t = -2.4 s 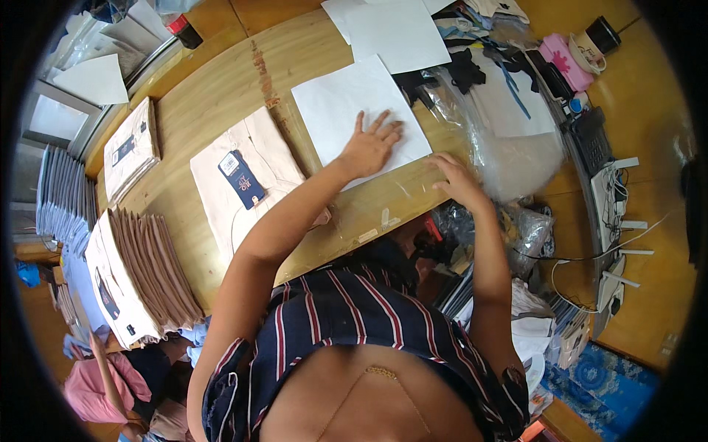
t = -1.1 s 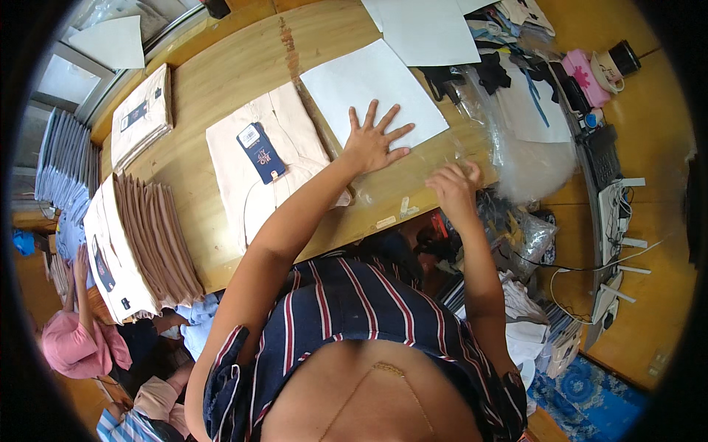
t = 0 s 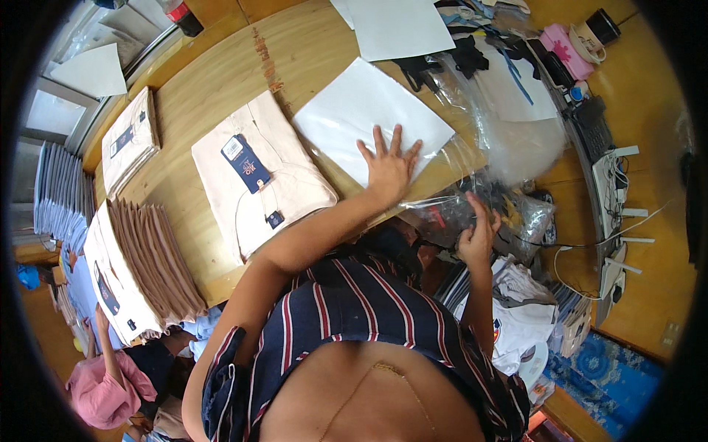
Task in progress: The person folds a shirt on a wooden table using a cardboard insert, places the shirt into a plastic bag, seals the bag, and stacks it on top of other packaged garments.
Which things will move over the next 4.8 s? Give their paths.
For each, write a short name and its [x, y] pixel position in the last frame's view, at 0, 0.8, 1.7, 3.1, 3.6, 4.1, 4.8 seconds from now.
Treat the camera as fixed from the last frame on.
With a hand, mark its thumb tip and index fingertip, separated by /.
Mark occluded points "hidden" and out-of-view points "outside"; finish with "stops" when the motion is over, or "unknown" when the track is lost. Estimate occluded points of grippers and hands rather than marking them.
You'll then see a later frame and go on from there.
clear plastic bag: [389, 144] [416, 182] [241, 135] [223, 138] [145, 81] [221, 87] [221, 91]
white insert sheet: [373, 124] [417, 179] [447, 116] [430, 36] stops
left hand: [415, 159]/[420, 141] [375, 128]/[362, 118] [165, 175]/[166, 161] [149, 77]/[159, 52] [116, 147]/[104, 157] [200, 148]/[198, 144] [203, 161]/[202, 157]
right hand: [472, 229]/[467, 201] [466, 201]/[465, 197] [528, 134]/[509, 111] [296, 46]/[281, 47] [219, 48]/[220, 45] [278, 86]/[275, 73] [289, 100]/[288, 93]

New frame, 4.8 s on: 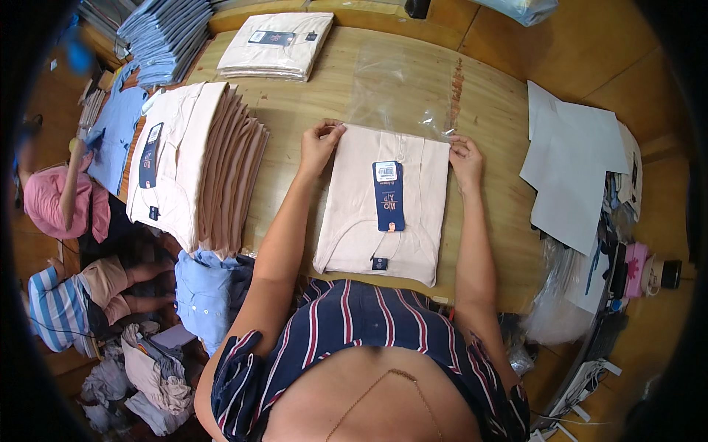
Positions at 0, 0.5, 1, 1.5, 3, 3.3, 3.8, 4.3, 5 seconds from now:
folded pale pink shirt with navy tag: [385, 203] [386, 212] [386, 217] [387, 141] [439, 161] [437, 162] [430, 161] [430, 161] [431, 219]
clear plastic bag: [405, 88] [404, 104] [396, 164] [389, 157] [436, 165] [434, 168] [430, 160] [430, 161] [431, 219]
left hand: [340, 129]/[342, 125] [342, 146]/[341, 145] [323, 227]/[324, 231] [332, 229]/[333, 232] [371, 200]/[387, 195] [368, 201]/[370, 199] [377, 170]/[369, 171] [367, 196]/[362, 167] [387, 147]/[370, 133]
right hand: [447, 148]/[451, 143] [452, 162]/[455, 160] [440, 253]/[443, 252] [457, 215]/[459, 214] [465, 233]/[461, 223] [472, 228]/[469, 225] [478, 189]/[477, 194] [468, 221]/[482, 195] [503, 187]/[514, 179]

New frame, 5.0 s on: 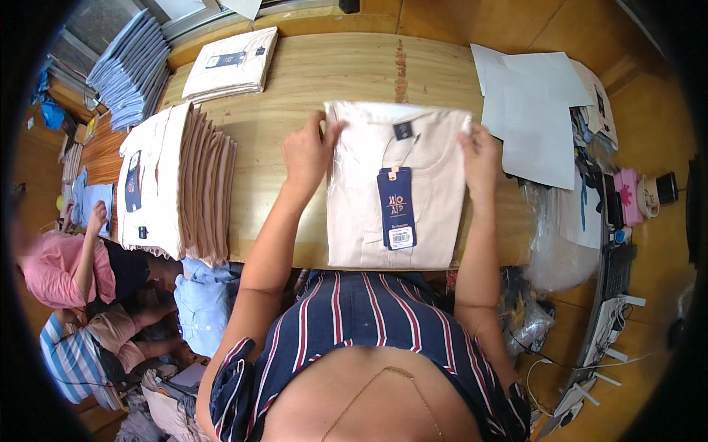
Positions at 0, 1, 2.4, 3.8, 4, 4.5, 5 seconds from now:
folded pale pink shirt with navy tag: [396, 186] [391, 192] [217, 67] [228, 54] stops
clear plastic bag: [396, 186] [391, 192] [217, 67] [228, 54] stops
white insert sheet: [538, 137] [538, 137] [538, 137] [538, 137] [538, 137] [494, 122] [553, 80]
folded pale pink shirt with navy tag: [150, 180] [150, 180] [150, 180] [302, 155] [335, 172] [344, 169] [344, 166]
left hand: [337, 128]/[320, 120] [391, 175]/[380, 150] [241, 240]/[236, 232] [259, 225]/[254, 222] [296, 225]/[279, 207] [293, 218]/[272, 185] [290, 241]/[264, 210]
right hand: [459, 138]/[469, 129] [403, 155]/[409, 136] [226, 47]/[239, 44] [344, 196]/[334, 167] [455, 178]/[459, 173] [517, 125]/[534, 124] [554, 96]/[559, 101]

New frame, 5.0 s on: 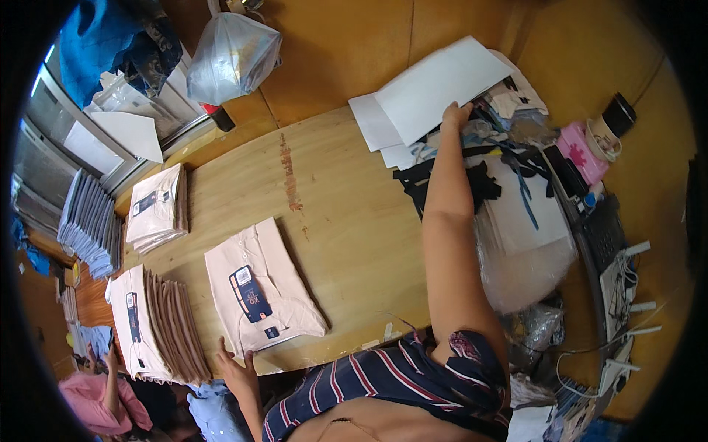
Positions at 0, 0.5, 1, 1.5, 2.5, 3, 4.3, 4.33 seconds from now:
white insert sheet: [442, 88] [360, 104] [312, 162] [359, 157] [373, 115] stops
clear plastic bag: hidden hidden hidden hidden [523, 243] [514, 229] [361, 233] [361, 232]
white insert sheet: hidden hidden hidden hidden [538, 207] [534, 230] [347, 220] [348, 219]
tan cardboard sheet: hidden hidden [434, 111] [446, 84] [423, 118] stops
left hand: [249, 356]/[218, 339] [295, 210]/[245, 173] [303, 195]/[298, 195] [336, 157]/[321, 150] [357, 165]/[347, 145] [408, 239]/[413, 224] [401, 267]/[412, 245] [401, 269]/[412, 246]
right hand: [452, 104]/[460, 104] [406, 149]/[421, 133] [396, 136]/[400, 121] [449, 105]/[443, 95] [492, 230]/[511, 211] [593, 228]/[596, 235] [423, 263]/[421, 249] [424, 265]/[422, 253]

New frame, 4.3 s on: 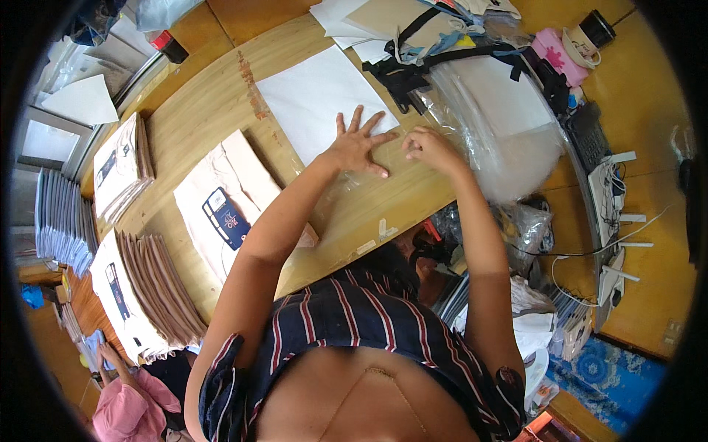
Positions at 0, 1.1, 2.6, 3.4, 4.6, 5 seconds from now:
clear plastic bag: [337, 129] [346, 130] [337, 159] [264, 241] [152, 119] [188, 121]
white insert sheet: [324, 105] [323, 104] [426, 183] [351, 29] stops
left hand: [386, 164]/[394, 139] [364, 151]/[368, 129] [241, 147]/[232, 128] [272, 190]/[268, 176] [144, 181]/[142, 180] [184, 186]/[182, 185]
right hand: [410, 158]/[406, 146] [390, 187]/[389, 185] [489, 215]/[496, 198] [362, 217]/[364, 196] [213, 93]/[206, 91] [253, 114]/[252, 107]

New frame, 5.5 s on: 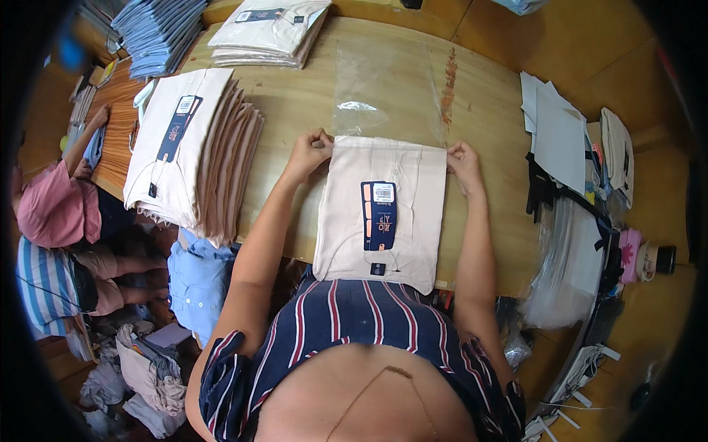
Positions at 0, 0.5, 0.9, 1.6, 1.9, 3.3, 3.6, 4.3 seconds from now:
folded pale pink shirt with navy tag: [382, 212] [382, 211] [383, 212] [383, 215] [380, 181] [511, 169] [445, 165] [440, 169]
clear plastic bag: [391, 94] [391, 95] [394, 99] [386, 180] [380, 178] [492, 138] [439, 168] [436, 168]
left hand: [333, 150]/[329, 146] [330, 154]/[333, 149] [335, 147]/[336, 147] [314, 250]/[313, 253] [306, 238]/[308, 242] [450, 57]/[454, 58] [378, 206]/[388, 205] [384, 175]/[379, 170]
right hand: [443, 154]/[449, 152] [447, 148]/[450, 148] [449, 164]/[448, 167] [433, 265]/[432, 267] [430, 243]/[429, 245] [570, 159]/[567, 148] [472, 239]/[467, 230] [480, 209]/[479, 213]

